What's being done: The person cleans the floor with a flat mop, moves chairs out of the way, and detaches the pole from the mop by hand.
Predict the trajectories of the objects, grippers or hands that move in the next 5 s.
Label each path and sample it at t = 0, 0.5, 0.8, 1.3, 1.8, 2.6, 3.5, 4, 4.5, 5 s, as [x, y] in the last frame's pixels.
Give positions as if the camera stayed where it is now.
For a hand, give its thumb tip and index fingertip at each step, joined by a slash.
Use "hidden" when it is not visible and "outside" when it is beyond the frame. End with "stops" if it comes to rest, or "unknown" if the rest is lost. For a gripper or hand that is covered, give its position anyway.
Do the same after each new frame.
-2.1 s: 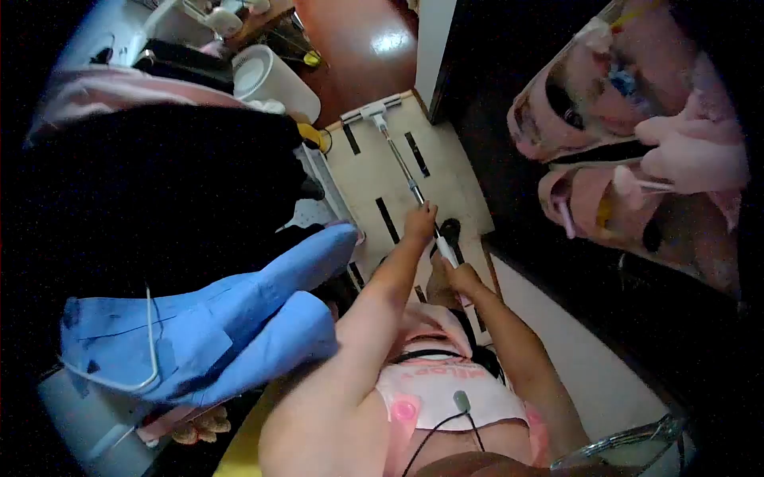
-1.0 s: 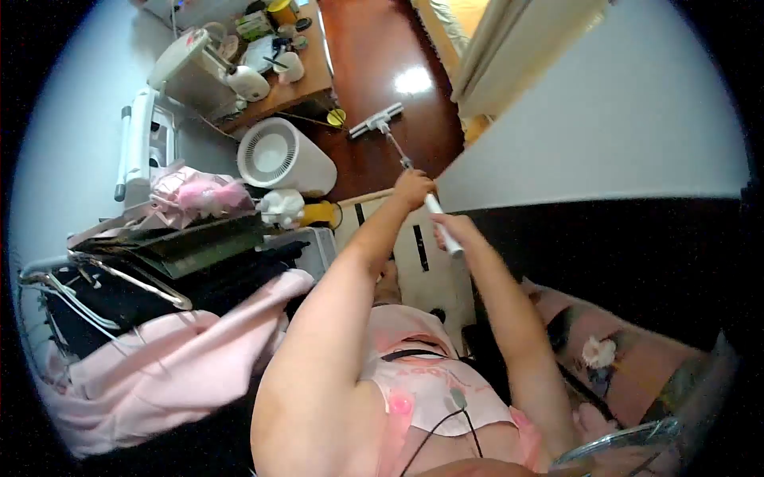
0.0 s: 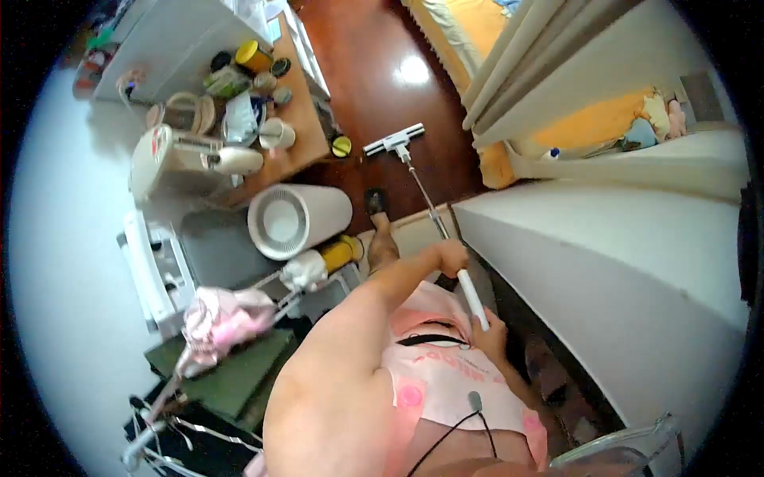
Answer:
flat mop with metal pole: [434, 217] [362, 75] [394, 110] [431, 137] [370, 41] [313, 5] [318, 4] outside outside [359, 16]
left hand: [454, 276]/[454, 270] [374, 115]/[380, 114] [422, 168]/[422, 165] [454, 206]/[457, 204] [393, 85]/[396, 85] [317, 20]/[314, 31] [311, 4]/[305, 11] outside outside [367, 6]/[358, 15]
right hand: [475, 317]/[479, 308] [376, 127]/[382, 130] [439, 188]/[446, 186] [484, 231]/[495, 226] [401, 71]/[412, 73] [314, 27]/[320, 32] [322, 26]/[330, 30] outside [344, 6]/[350, 9] [363, 35]/[369, 38]

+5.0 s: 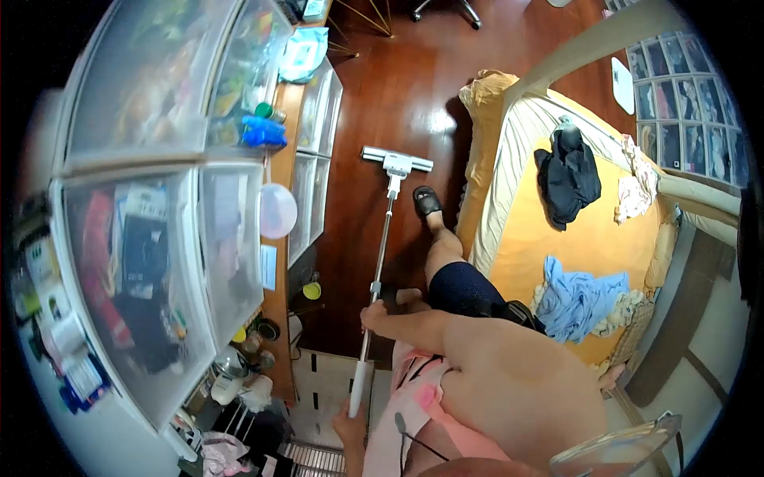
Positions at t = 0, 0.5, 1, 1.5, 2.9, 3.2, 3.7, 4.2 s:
flat mop with metal pole: [378, 272] [444, 90] [474, 141] [451, 310] [454, 218] [445, 296] [440, 368] [460, 371]
left hand: [363, 402]/[352, 393] [448, 179]/[430, 160] [443, 253]/[434, 233] [418, 340]/[418, 329] [442, 250]/[444, 245] [432, 318]/[432, 315] [418, 407]/[421, 400] [417, 408]/[420, 400]
right hand: [367, 300]/[371, 304] [431, 110]/[432, 121] [472, 170]/[472, 183] [444, 349]/[440, 360] [444, 280]/[439, 294] [433, 366]/[430, 369] [422, 448]/[426, 446] [423, 466]/[426, 460]

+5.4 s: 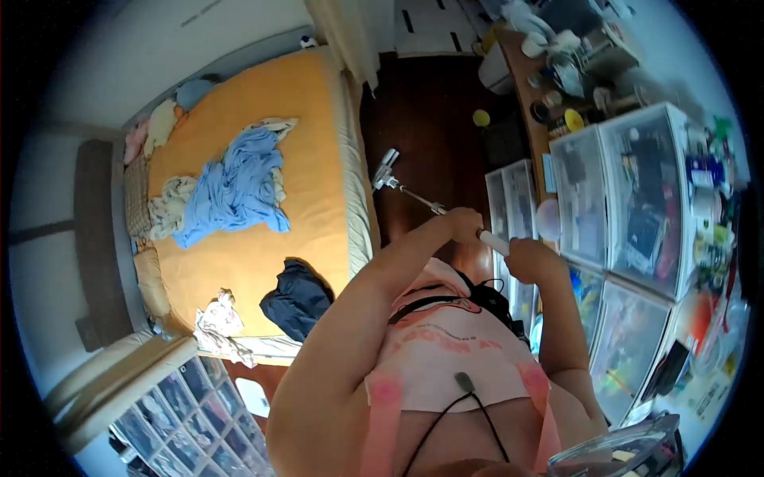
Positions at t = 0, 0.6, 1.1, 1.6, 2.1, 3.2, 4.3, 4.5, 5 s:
flat mop with metal pole: [434, 206] [443, 295] [423, 326] [414, 258] [407, 109] [417, 277] [482, 178] [493, 247] [502, 321]
left hand: [479, 245]/[474, 238] [452, 326]/[455, 316] [428, 376]/[423, 366] [427, 328]/[417, 323] [428, 156]/[425, 168] [417, 383]/[409, 377] [473, 266]/[468, 262] [447, 296]/[444, 294] [423, 317]/[422, 316]
right hand: [515, 261]/[516, 259] [454, 349]/[451, 344] [414, 357]/[415, 363] [405, 300]/[407, 314] [404, 144]/[407, 157] [400, 340]/[403, 343] [491, 212]/[491, 223] [501, 285]/[501, 295] [517, 395]/[517, 400]

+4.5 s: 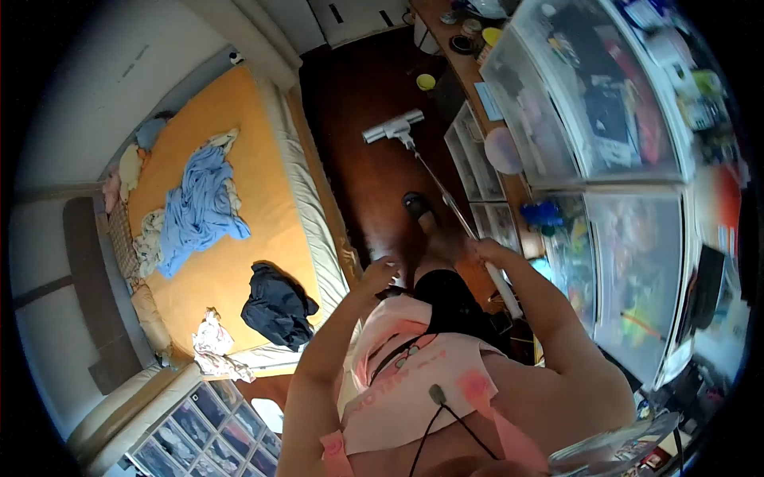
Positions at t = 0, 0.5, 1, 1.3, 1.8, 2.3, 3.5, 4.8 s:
flat mop with metal pole: [446, 198] [474, 278] [450, 198] [373, 116] [370, 159] [443, 319] [433, 418] [397, 420]
left hand: [398, 261]/[398, 260] [382, 291]/[383, 291] [377, 288]/[380, 292] [377, 300]/[378, 299] [383, 398]/[384, 395] [350, 426]/[350, 422] [333, 432]/[335, 428] outside
right hand: [467, 238]/[471, 250] [514, 366]/[516, 372] [506, 276]/[511, 284] [402, 153]/[412, 169] [398, 189]/[407, 199] [477, 366]/[484, 368] [437, 462]/[438, 463] [391, 455]/[396, 456]

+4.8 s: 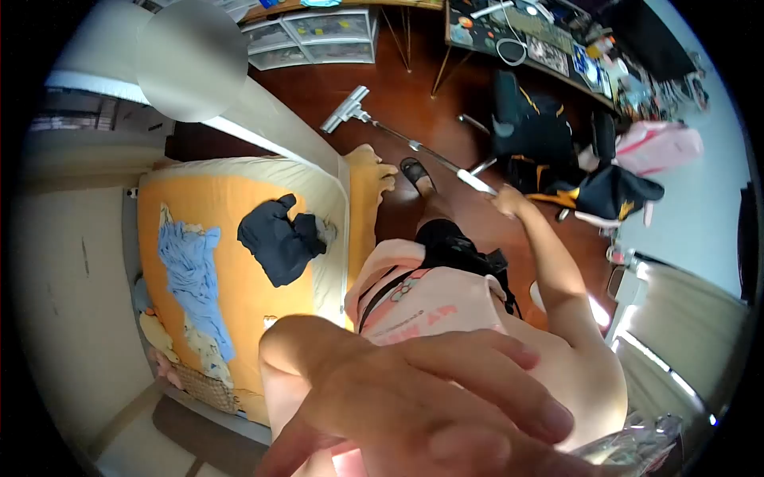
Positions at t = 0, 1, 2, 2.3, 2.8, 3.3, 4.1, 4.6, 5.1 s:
flat mop with metal pole: [414, 145] [514, 224] [488, 230] [470, 173] [434, 137] [403, 324] [443, 219] [447, 183] [416, 362]
left hand: outside [503, 311]/[511, 304] [525, 189]/[510, 180] [507, 131]/[502, 131] [453, 91]/[450, 95] [412, 301]/[412, 300] [466, 192]/[466, 190] [469, 166]/[466, 164] [425, 340]/[423, 338]
right hand: [481, 198]/[500, 204] [606, 246]/[604, 230] [581, 176]/[562, 168] [556, 87]/[531, 93] [460, 32]/[449, 20] [415, 289]/[409, 275] [490, 150]/[487, 132] [490, 113]/[486, 95] [432, 329]/[431, 314]

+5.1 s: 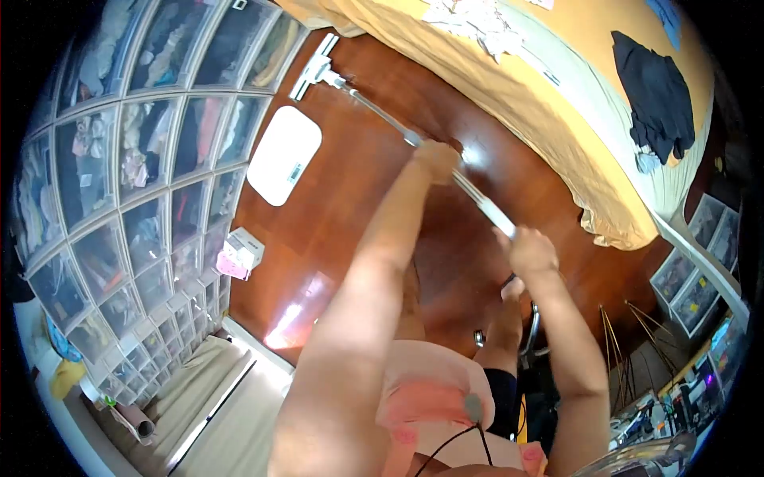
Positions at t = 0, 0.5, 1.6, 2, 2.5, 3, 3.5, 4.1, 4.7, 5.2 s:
flat mop with metal pole: [409, 137] [531, 236] [480, 190] [450, 223] [445, 413] [422, 417] [471, 379] [425, 395] [382, 396] [358, 407]
left hand: [444, 174]/[444, 169] [550, 277]/[546, 273] [490, 229]/[488, 224] [442, 252]/[442, 247] [417, 434]/[417, 428] [389, 441]/[390, 437] [435, 389]/[437, 385] [393, 408]/[395, 404] [350, 382]/[351, 379] [333, 393]/[335, 391]
right hand: [498, 231]/[519, 242] [594, 340]/[605, 346] [544, 303]/[551, 302] [488, 343]/[490, 349] outside outside [398, 429]/[388, 428] [358, 447]/[354, 446] [303, 423]/[297, 420] [295, 427]/[293, 425]

